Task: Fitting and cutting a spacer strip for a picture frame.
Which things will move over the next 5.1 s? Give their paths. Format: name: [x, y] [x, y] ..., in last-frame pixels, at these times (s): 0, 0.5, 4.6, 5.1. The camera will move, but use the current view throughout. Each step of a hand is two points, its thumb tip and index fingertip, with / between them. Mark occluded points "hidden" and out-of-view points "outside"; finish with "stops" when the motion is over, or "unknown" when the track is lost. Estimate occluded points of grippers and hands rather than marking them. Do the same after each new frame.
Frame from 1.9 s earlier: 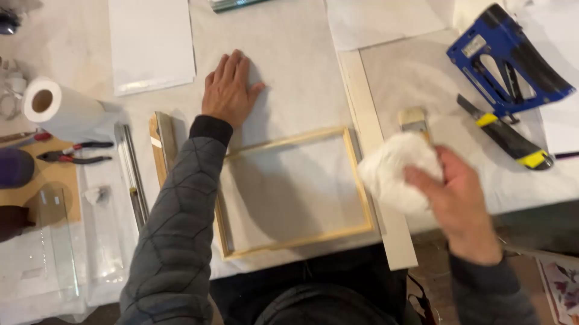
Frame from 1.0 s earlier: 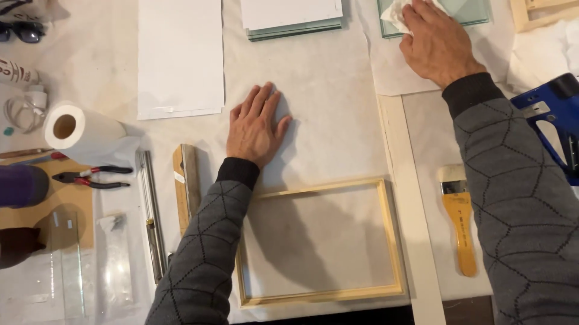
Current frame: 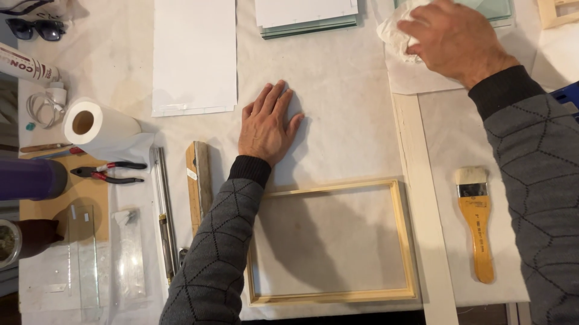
crumpled white paper towel: [401, 31] [403, 22] [436, 187] [420, 176]
left hand: [299, 116]/[287, 91] [298, 117]/[287, 92] [238, 243]/[237, 228] [243, 243]/[239, 226]
right hand: [408, 54]/[406, 22] [410, 39]/[400, 38] [433, 193]/[431, 171] [423, 166]/[407, 163]

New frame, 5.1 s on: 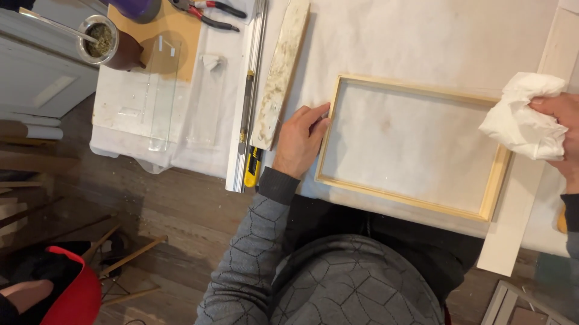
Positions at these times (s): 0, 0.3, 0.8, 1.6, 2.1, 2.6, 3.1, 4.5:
crumpled white paper towel: [525, 117] [521, 114] [518, 113] [512, 106] [515, 107] [513, 134] [511, 163] [502, 160]
light wooden picture frame: [413, 147] [413, 144] [413, 143] [415, 141] [415, 142] [403, 141] [410, 142] [404, 145]
left hand: [328, 120]/[328, 104] [328, 118]/[326, 102] [329, 118]/[326, 101] [330, 118]/[327, 101] [330, 117]/[327, 103] [308, 112]/[310, 102] [324, 116]/[324, 107] [322, 117]/[323, 105]
right hand: [537, 105]/[516, 101] [534, 104]/[517, 101] [535, 98]/[513, 89] [530, 93]/[517, 79] [533, 96]/[523, 82] outside [532, 160]/[529, 168] [513, 158]/[526, 153]

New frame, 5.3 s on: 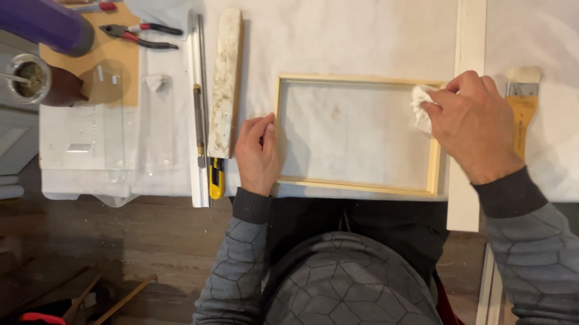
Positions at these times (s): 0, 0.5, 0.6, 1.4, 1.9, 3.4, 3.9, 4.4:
crumpled white paper towel: [422, 107] [348, 118] [356, 116] outside stops
wide flat brush with orange wooden handle: [522, 110] [522, 110] [522, 110] [522, 110] [522, 110] [359, 166] [298, 66] [361, 131]
left hand: [270, 126]/[271, 115] [270, 128]/[270, 116] [271, 128]/[270, 116] [275, 131]/[271, 120] [280, 136]/[276, 122] [257, 132]/[258, 123] [249, 132]/[252, 122] [252, 131]/[254, 122]
right hand: [422, 109]/[428, 100] [353, 123]/[346, 112] [362, 120]/[357, 111] [431, 131]/[441, 117] [466, 131]/[477, 115] [379, 164]/[376, 148] [305, 105]/[301, 99] [367, 135]/[362, 137]

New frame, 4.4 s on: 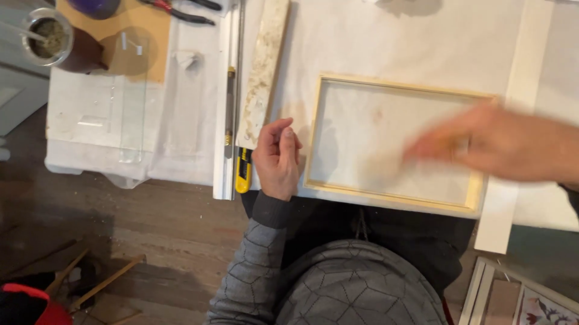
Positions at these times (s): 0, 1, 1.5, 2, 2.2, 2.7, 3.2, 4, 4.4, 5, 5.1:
wide flat brush with orange wooden handle: [425, 152] [575, 116] [398, 174] [519, 148] [369, 117] [411, 97] [574, 96] [382, 127] [424, 173] [561, 249] outside
left hand: [290, 130]/[292, 121] [300, 132]/[303, 127] [292, 128]/[295, 122] [286, 131]/[289, 124] [281, 131]/[285, 123] [284, 134]/[289, 127] [287, 134]/[291, 128] [284, 133]/[289, 127] [285, 136]/[290, 130] [295, 132]/[299, 127] [296, 132]/[301, 127]
right hand: [425, 155]/[412, 154] [524, 157]/[512, 150] [400, 191]/[401, 168] [481, 170]/[510, 163] [375, 131]/[383, 123] [392, 117]/[418, 111] [541, 85]/[555, 93] [380, 137]/[373, 128] [427, 162]/[414, 158] [550, 216]/[565, 224] [568, 195]/[565, 215]

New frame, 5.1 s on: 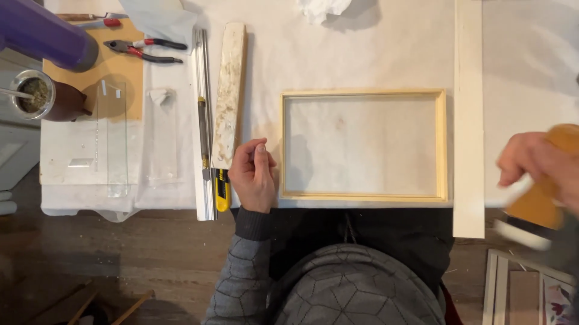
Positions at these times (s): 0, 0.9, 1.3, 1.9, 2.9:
light wooden picture frame: [364, 144] [371, 88] [376, 43] [373, 28] [376, 111]
wide flat brush with orange wooden handle: [541, 197] [446, 131] [449, 83] [507, 69] hidden
left hand: [261, 147]/[266, 142] [320, 146]/[296, 94] [330, 101]/[296, 50] [336, 84]/[295, 41] [333, 74]/[289, 29]
right hand: [517, 170]/[520, 189] [427, 142]/[452, 133] [432, 94]/[459, 86] [488, 78]/[535, 51] unknown

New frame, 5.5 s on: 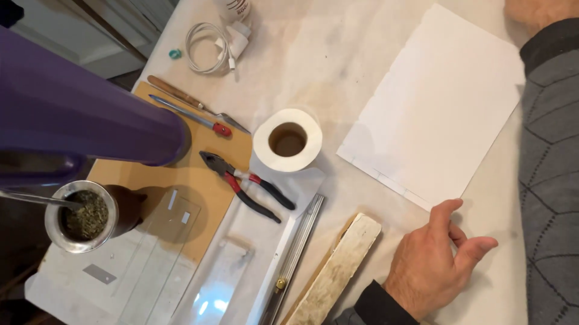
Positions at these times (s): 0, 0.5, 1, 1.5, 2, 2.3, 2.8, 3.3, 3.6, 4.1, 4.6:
left hand: [492, 241]/[452, 205] [475, 226]/[438, 196] [442, 214]/[426, 194] outside outside outside outside outside outside outside outside

